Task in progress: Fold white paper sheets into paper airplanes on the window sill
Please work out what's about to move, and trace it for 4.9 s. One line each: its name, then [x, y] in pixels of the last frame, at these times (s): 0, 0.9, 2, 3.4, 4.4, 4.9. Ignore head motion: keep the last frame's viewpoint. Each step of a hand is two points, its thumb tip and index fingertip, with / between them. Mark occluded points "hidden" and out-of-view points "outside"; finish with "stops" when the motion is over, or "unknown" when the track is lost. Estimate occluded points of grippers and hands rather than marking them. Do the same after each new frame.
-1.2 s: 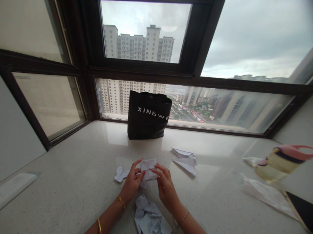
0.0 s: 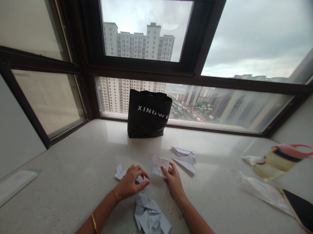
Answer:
square folded white paper: [160, 166] [164, 163] [156, 171] [151, 173] [150, 172] [149, 170]
bunch of folded white papers: [151, 215] [146, 175] [146, 168] [144, 165] hidden hidden
left hand: [149, 184]/[149, 180] [145, 170]/[142, 166] [148, 172]/[146, 172] [148, 174]/[143, 163] [149, 174]/[146, 162] [146, 172]/[144, 167]
right hand: [163, 168]/[164, 162] [167, 166]/[171, 157] [159, 171]/[159, 166] [156, 174]/[155, 172] [154, 174]/[154, 171] [156, 174]/[158, 160]

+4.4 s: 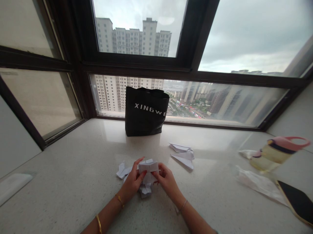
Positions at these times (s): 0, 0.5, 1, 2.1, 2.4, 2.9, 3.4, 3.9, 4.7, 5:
square folded white paper: [148, 170] [147, 168] [147, 170] [185, 176] [183, 176] [188, 180] stops
pointed white origami piece: [145, 190] [145, 190] [145, 190] [145, 190] [145, 190] [147, 186] [153, 182] [157, 180] [160, 174] [155, 176]
pointed white origami piece: hidden hidden hidden [130, 177] [134, 170] [134, 174] [135, 178] [140, 167] [130, 155] [137, 161]
left hand: [148, 172]/[144, 160] [144, 170]/[143, 166] [146, 171]/[145, 169] [125, 163]/[128, 161] [138, 168]/[137, 168] [151, 194]/[146, 182] [137, 185]/[137, 172] [142, 167]/[140, 158] [134, 161]/[130, 151] [140, 167]/[138, 158]
right hand: [152, 172]/[152, 169] [154, 171]/[156, 158] [154, 171]/[154, 162] [191, 172]/[197, 174] [186, 166]/[188, 166] [151, 181]/[153, 180] [155, 174]/[161, 177] [158, 173]/[162, 175] [159, 173]/[160, 171] [156, 175]/[155, 178]

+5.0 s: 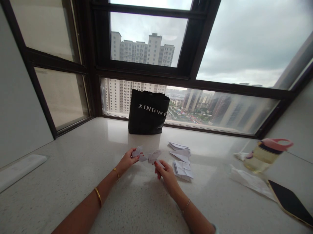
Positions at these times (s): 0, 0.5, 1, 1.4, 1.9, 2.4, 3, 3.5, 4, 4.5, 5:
pointed white origami piece: [155, 157] [148, 163] [148, 161] [147, 160] [149, 161] [148, 162] [148, 163] stops
left hand: [141, 157]/[140, 151] [148, 172]/[150, 158] [149, 168]/[150, 157] [149, 166]/[149, 156] [150, 168]/[152, 158] [150, 168]/[151, 159] [150, 169]/[152, 160] [150, 169]/[152, 159] [150, 170]/[152, 160] [149, 169]/[151, 160] [150, 171]/[153, 163]
right hand: [155, 163]/[154, 167] [150, 167]/[149, 172] [150, 167]/[148, 173] [150, 166]/[149, 170] [152, 166]/[154, 161] [151, 167]/[153, 163] [151, 167]/[153, 164] [151, 168]/[153, 164] [151, 167]/[152, 164] [151, 168]/[153, 164] [151, 169]/[153, 168]

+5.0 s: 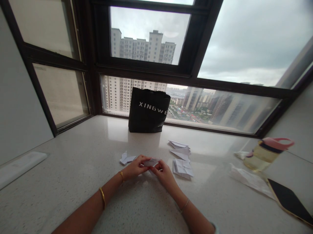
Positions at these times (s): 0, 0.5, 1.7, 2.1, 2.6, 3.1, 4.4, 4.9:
pointed white origami piece: [150, 162] [152, 163] [149, 164] [145, 163] [145, 165] [145, 166] [149, 166] [149, 163]
pointed white origami piece: [126, 159] [126, 159] [133, 161] hidden hidden hidden hidden hidden
left hand: [150, 169]/[153, 161] [138, 158]/[144, 156] [135, 161]/[132, 150] [148, 159]/[147, 161] [146, 153]/[149, 161] [147, 157]/[147, 161] [148, 160]/[151, 162] [149, 173]/[151, 158]
right hand: [151, 167]/[153, 166] [151, 165]/[154, 169] [149, 166]/[151, 168] [147, 165]/[147, 165] [147, 166]/[147, 167] [146, 169]/[147, 168] [150, 167]/[150, 164] [152, 164]/[154, 156]

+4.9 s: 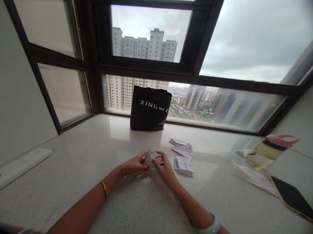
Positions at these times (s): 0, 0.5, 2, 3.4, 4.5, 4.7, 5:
pointed white origami piece: [151, 159] [153, 160] [154, 159] [148, 166] [152, 172] [157, 180] [185, 188]
left hand: [151, 169]/[153, 155] [151, 168]/[153, 157] [155, 165]/[153, 162] [149, 151]/[150, 160] [155, 165]/[154, 153] [160, 172]/[160, 159] [158, 170]/[159, 165]
right hand: [154, 160]/[156, 153] [155, 160]/[156, 154] [157, 158]/[158, 155] [153, 160]/[154, 158] [157, 161]/[158, 163] [164, 174]/[168, 175] [188, 185]/[192, 189]

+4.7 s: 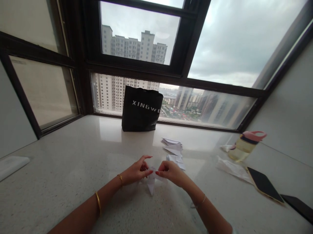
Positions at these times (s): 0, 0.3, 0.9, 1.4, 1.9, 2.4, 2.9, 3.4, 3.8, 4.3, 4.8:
pointed white origami piece: [151, 180] [177, 185] [180, 182] [182, 183] stops
left hand: [153, 172]/[153, 159] [151, 170]/[152, 165] [148, 168]/[149, 164] [144, 164]/[146, 159] [142, 159]/[143, 156] [139, 159]/[140, 155] [139, 161]/[140, 159] [140, 161]/[140, 159] [140, 162]/[141, 159] [140, 162]/[141, 158] [141, 162]/[141, 156]
right hand: [157, 173]/[161, 175] [180, 182]/[183, 186] [184, 179]/[186, 183] [187, 174]/[192, 174] [143, 178]/[142, 164] [123, 192]/[127, 163] [129, 179]/[127, 167] [129, 181]/[127, 167] [127, 184]/[127, 168] [126, 185]/[127, 168] [124, 193]/[128, 166]

